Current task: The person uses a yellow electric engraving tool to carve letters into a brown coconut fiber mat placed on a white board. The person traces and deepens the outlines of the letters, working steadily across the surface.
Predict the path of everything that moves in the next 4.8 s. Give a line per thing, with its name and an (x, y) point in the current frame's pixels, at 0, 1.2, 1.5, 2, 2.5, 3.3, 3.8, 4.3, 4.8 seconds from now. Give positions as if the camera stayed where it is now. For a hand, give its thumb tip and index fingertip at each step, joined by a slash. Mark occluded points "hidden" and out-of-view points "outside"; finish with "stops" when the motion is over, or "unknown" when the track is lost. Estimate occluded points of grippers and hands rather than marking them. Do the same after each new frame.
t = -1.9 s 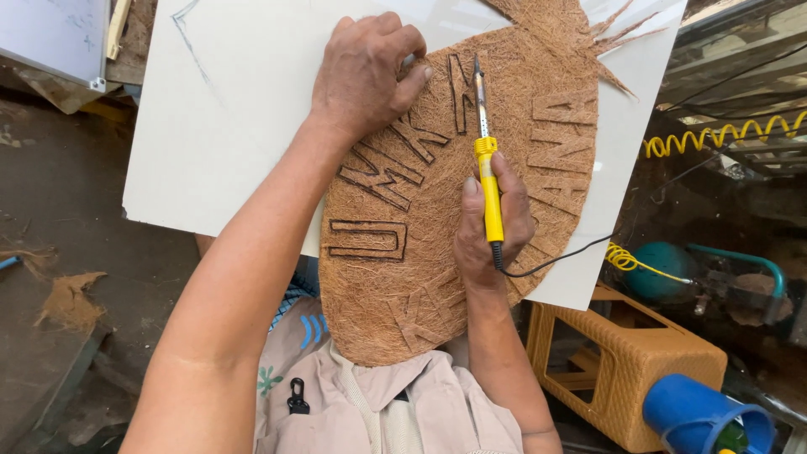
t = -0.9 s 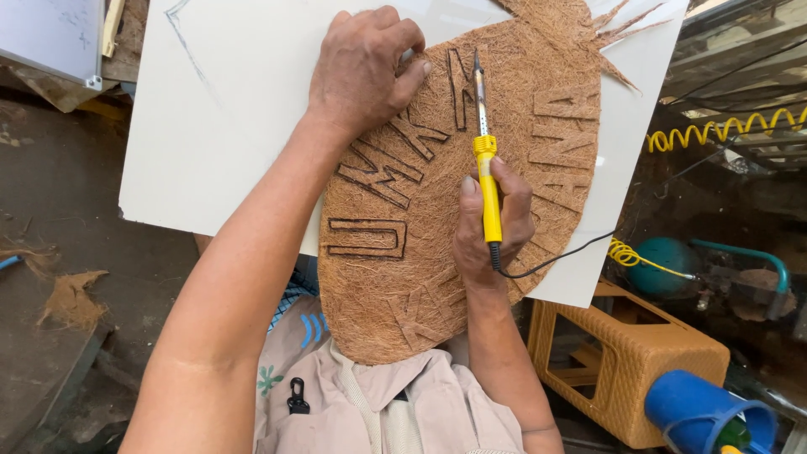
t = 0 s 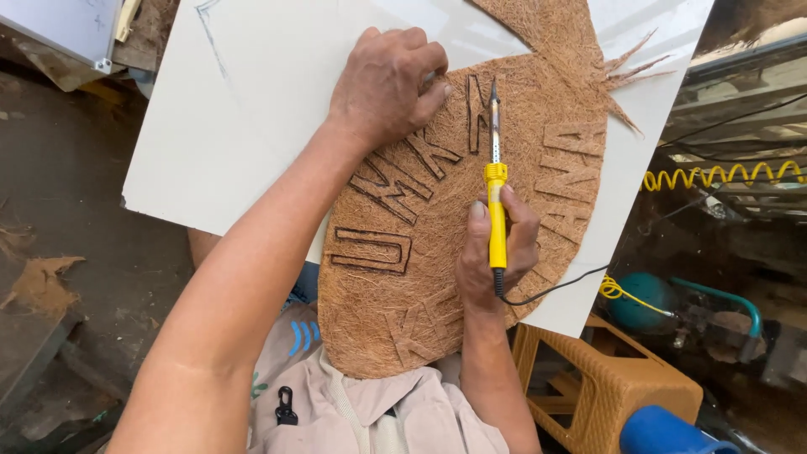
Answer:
right hand: (483, 205)/(503, 193) (486, 209)/(505, 199) (485, 208)/(504, 199) (484, 211)/(505, 200) (483, 211)/(503, 201) (481, 213)/(501, 206) stops

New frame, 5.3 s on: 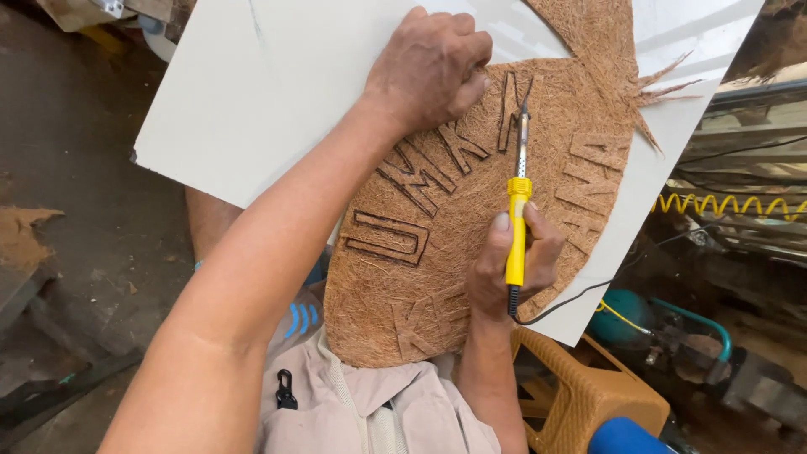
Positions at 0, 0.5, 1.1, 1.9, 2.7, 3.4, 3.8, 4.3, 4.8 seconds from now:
yellow electric engraving tool: (520, 195) (514, 193) (512, 195) (515, 199) (519, 200) (694, 150) (671, 146) (664, 107) (664, 81)
left hand: (483, 73)/(471, 67) (483, 71)/(470, 64) (484, 73)/(470, 66) (481, 69)/(469, 68) (483, 74)/(472, 66) (498, 91)/(482, 86) (501, 123)/(474, 128) (501, 106)/(488, 78) (497, 81)/(490, 40)
right hand: (512, 218)/(527, 211) (506, 215)/(522, 208) (506, 217)/(521, 211) (510, 220)/(523, 215) (512, 222)/(529, 216) (724, 177)/(710, 149) (687, 144)/(686, 140) (679, 100)/(678, 99) (679, 74)/(673, 70)

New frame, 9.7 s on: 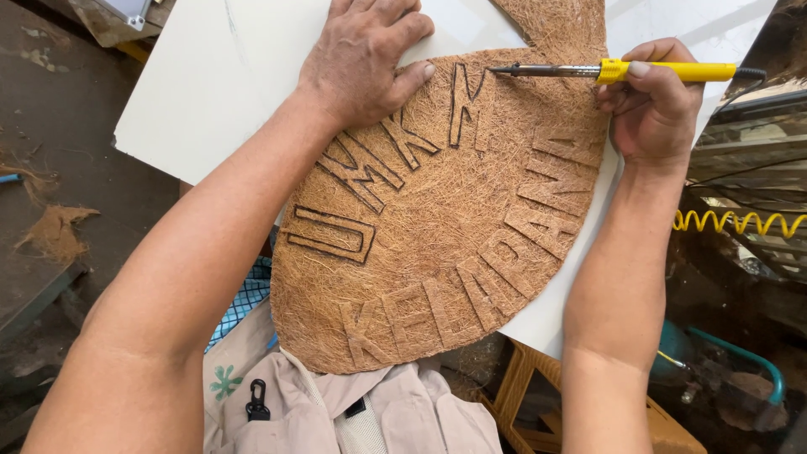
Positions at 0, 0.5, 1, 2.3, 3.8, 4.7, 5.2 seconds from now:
yellow electric engraving tool: (618, 72) (619, 73) (650, 95) (497, 228) (471, 217) (454, 208) (446, 205)
right hand: (634, 68)/(633, 62) (635, 68)/(634, 62) (665, 92)/(664, 89) (490, 247)/(507, 225) (465, 235)/(482, 218) (437, 222)/(458, 213) (426, 219)/(448, 212)

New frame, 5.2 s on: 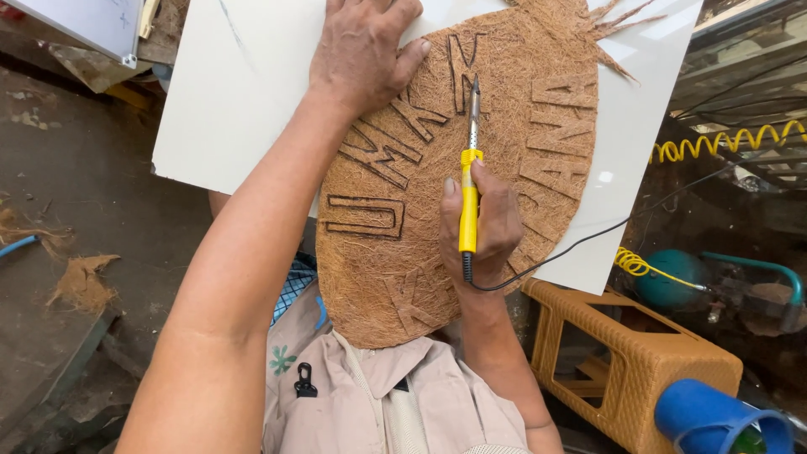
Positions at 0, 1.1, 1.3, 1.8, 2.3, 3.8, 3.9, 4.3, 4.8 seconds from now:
yellow electric engraving tool: (472, 165) (466, 168) (464, 169) (461, 170) (459, 173) (526, 125) stops
right hand: (456, 181)/(475, 170) (447, 185)/(466, 172) (447, 185)/(463, 174) (443, 187)/(459, 176) (440, 189)/(455, 179) (525, 143)/(543, 130) (526, 143)/(542, 131) (523, 144)/(540, 131) (518, 143)/(536, 132)

